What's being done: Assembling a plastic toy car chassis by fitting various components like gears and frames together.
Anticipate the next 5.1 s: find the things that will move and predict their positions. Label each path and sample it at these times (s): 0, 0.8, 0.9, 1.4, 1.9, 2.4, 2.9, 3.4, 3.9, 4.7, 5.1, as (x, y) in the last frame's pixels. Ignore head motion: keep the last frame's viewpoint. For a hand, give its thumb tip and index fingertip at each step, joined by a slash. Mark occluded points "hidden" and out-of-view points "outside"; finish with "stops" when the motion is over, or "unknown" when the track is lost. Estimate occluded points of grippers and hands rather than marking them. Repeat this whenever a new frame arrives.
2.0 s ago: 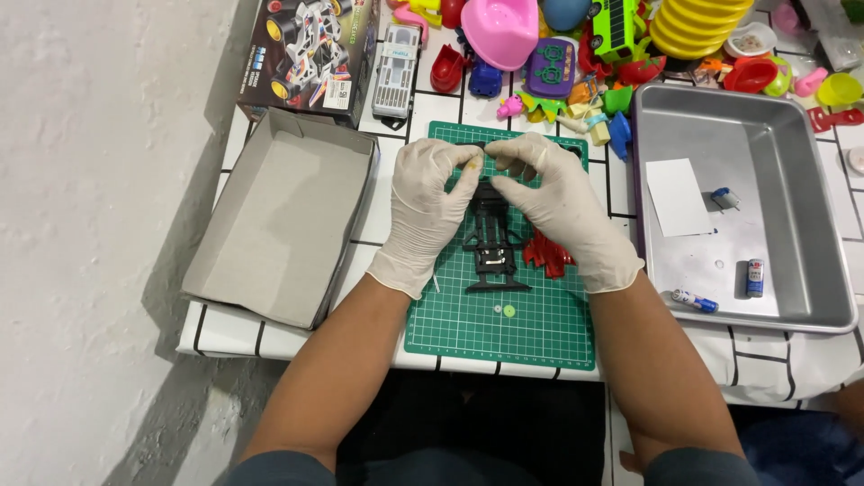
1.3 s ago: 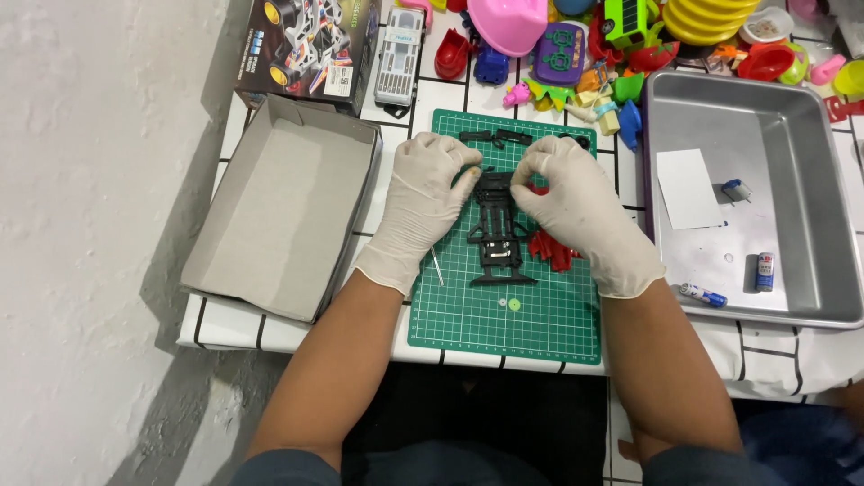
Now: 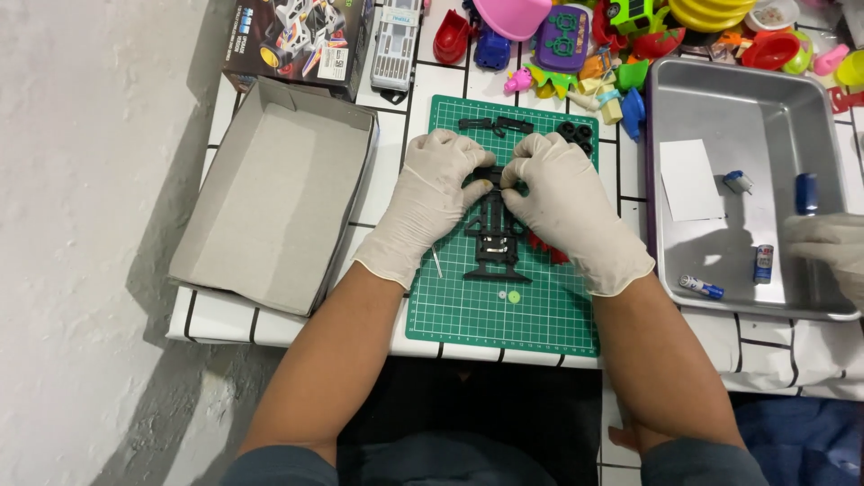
left hand: (492, 185)/(490, 166) (491, 182)/(492, 165) (491, 185)/(491, 166) (501, 173)/(505, 162) (504, 166)/(512, 156) (508, 160)/(511, 151) (508, 159)/(510, 151) (504, 164)/(507, 155) (483, 179)/(493, 166) (490, 185)/(500, 167) (491, 181)/(501, 166)
right hand: (509, 193)/(515, 193) (509, 190)/(510, 189) (508, 192)/(511, 192) (514, 179)/(521, 183) (516, 161)/(512, 156) (517, 152)/(513, 145) (514, 149)/(514, 145) (519, 161)/(516, 158) (510, 195)/(516, 197) stops

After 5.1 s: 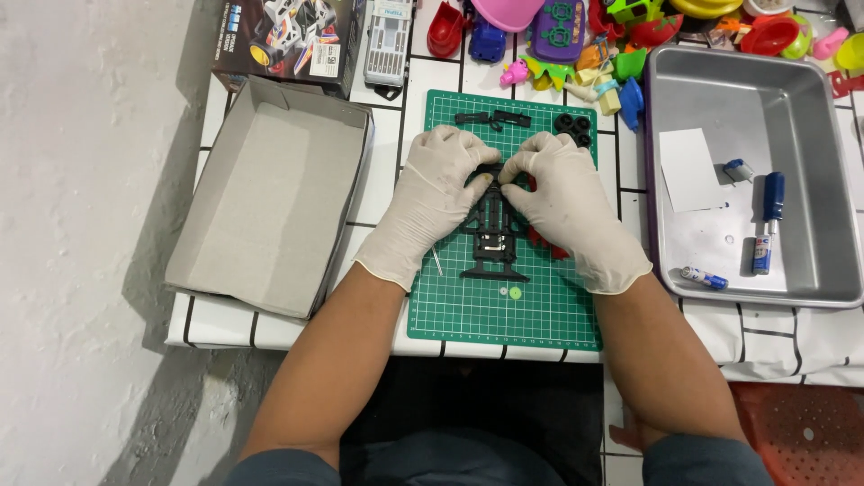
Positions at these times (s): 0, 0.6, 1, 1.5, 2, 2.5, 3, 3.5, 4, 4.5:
left hand: (489, 177)/(499, 161) (461, 143)/(471, 132) (495, 153)/(496, 142) (502, 146)/(504, 148) (487, 172)/(495, 144) (492, 213)/(489, 158) (492, 211)/(490, 153) (491, 210)/(491, 144) (490, 207)/(493, 138) (490, 203)/(501, 126)
right hand: (511, 190)/(511, 188) (504, 150)/(496, 144) (503, 150)/(499, 140) (511, 156)/(507, 136) (518, 174)/(512, 163) (511, 188)/(507, 186) (511, 187)/(509, 188) (510, 188)/(506, 186) (508, 187)/(505, 185) (514, 182)/(512, 180)

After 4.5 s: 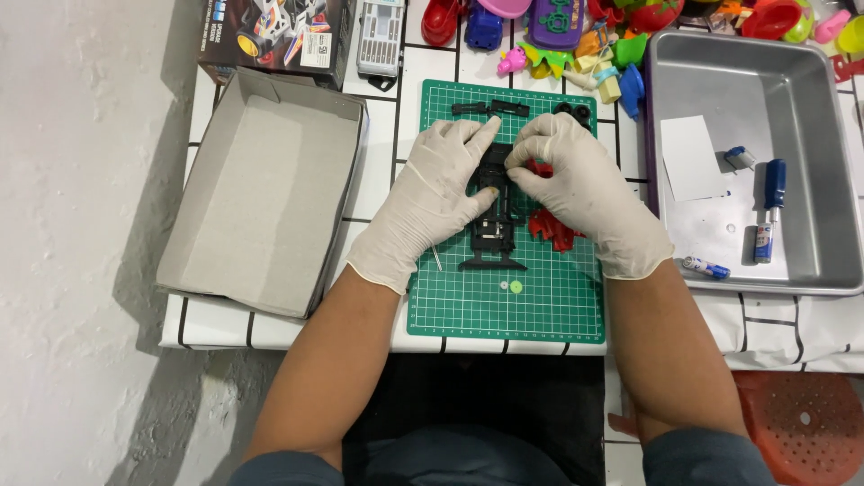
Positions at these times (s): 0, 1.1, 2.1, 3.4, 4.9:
black plastic car chassis: (494, 212) (503, 176) (502, 174) (498, 177) (492, 179)
left hand: (489, 196)/(499, 116) (494, 148)/(483, 86) (495, 142)/(477, 86) (494, 144)/(476, 91) (480, 135)/(454, 81)
right hand: (514, 174)/(512, 172) (530, 144)/(536, 134) (521, 139)/(523, 145) (519, 140)/(518, 144) (499, 155)/(510, 138)

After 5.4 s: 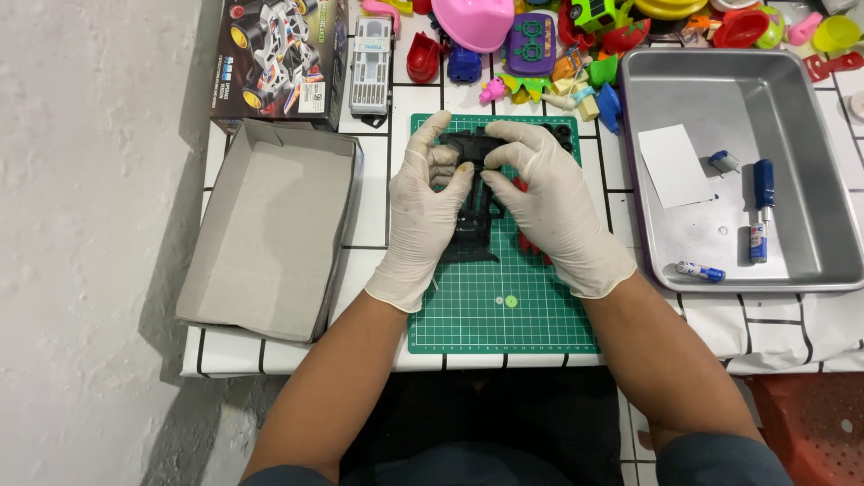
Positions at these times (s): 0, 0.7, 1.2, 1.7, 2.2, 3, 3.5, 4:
black plastic car chassis: (475, 201) (477, 209) (479, 221) stops
left hand: (465, 165)/(441, 118) (457, 168)/(454, 133) (466, 179)/(466, 160) (468, 183)/(466, 164) (437, 148)/(407, 101) (424, 191)/(411, 92) (429, 173)/(430, 109) (439, 170)/(441, 124)
right hand: (485, 169)/(489, 163) (490, 180)/(486, 169) (491, 188)/(485, 178) (489, 189)/(483, 176) (576, 103)/(568, 133) (621, 110)/(604, 159) (746, 150)/(741, 118) (731, 160)/(720, 146)

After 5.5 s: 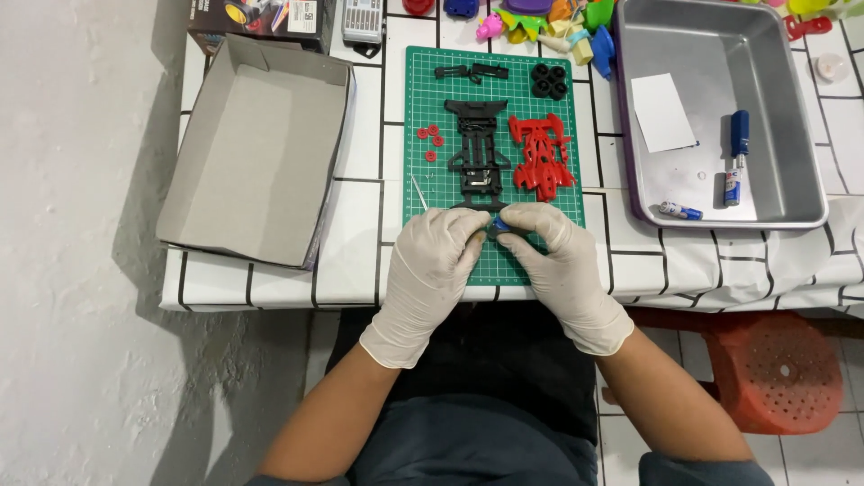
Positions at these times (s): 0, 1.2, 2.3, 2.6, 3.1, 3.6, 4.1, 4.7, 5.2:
small silver motor with blue cap: (498, 225) (493, 231) (498, 235) (497, 223) (447, 210) (458, 245) (498, 289) (510, 290) (494, 164)
tiny white gear: hidden hidden hidden hidden (462, 223) (478, 253) hidden hidden hidden
left hand: (484, 231)/(487, 220) (495, 227)/(495, 217) (497, 233)/(507, 216) (495, 240)/(497, 199) (454, 219)/(443, 181) (472, 256)/(457, 222) (509, 299)/(506, 275) (510, 306)/(528, 249) (466, 185)/(471, 145)
right hand: (497, 237)/(502, 215) (496, 234)/(497, 221) (503, 235)/(499, 225) (522, 235)/(533, 189) (526, 225)/(523, 211) (531, 228)/(528, 217) (502, 295)/(495, 272) (503, 305)/(497, 280) (497, 177)/(490, 155)

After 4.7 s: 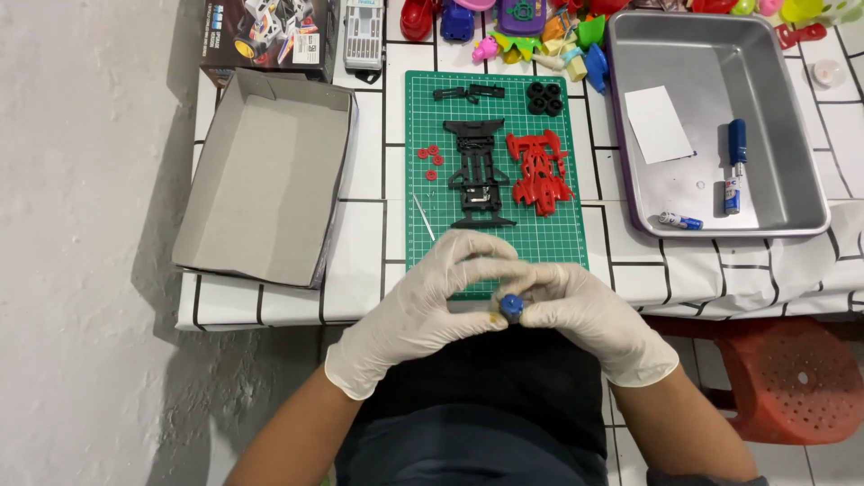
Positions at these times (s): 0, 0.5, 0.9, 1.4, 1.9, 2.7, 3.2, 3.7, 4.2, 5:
small silver motor with blue cap: (512, 308) (491, 184) (479, 185) (476, 186) (475, 189) (477, 191) (473, 191) (473, 194) (481, 194) (481, 194)
left hand: (512, 324)/(527, 268) (468, 204)/(471, 166) (466, 202)/(469, 174) (467, 206)/(467, 179) (467, 207)/(471, 184) (469, 208)/(473, 183) (459, 204)/(473, 186) (463, 204)/(474, 185) (461, 200)/(473, 182) (407, 162)/(418, 149)
right hand: (506, 322)/(500, 297) (497, 197)/(489, 176) (486, 197)/(477, 178) (485, 197)/(478, 180) (487, 200)/(479, 186) (495, 199)/(493, 198) (484, 197)/(487, 195) (489, 199)/(483, 197) (517, 188)/(502, 172) (520, 254)/(521, 244)

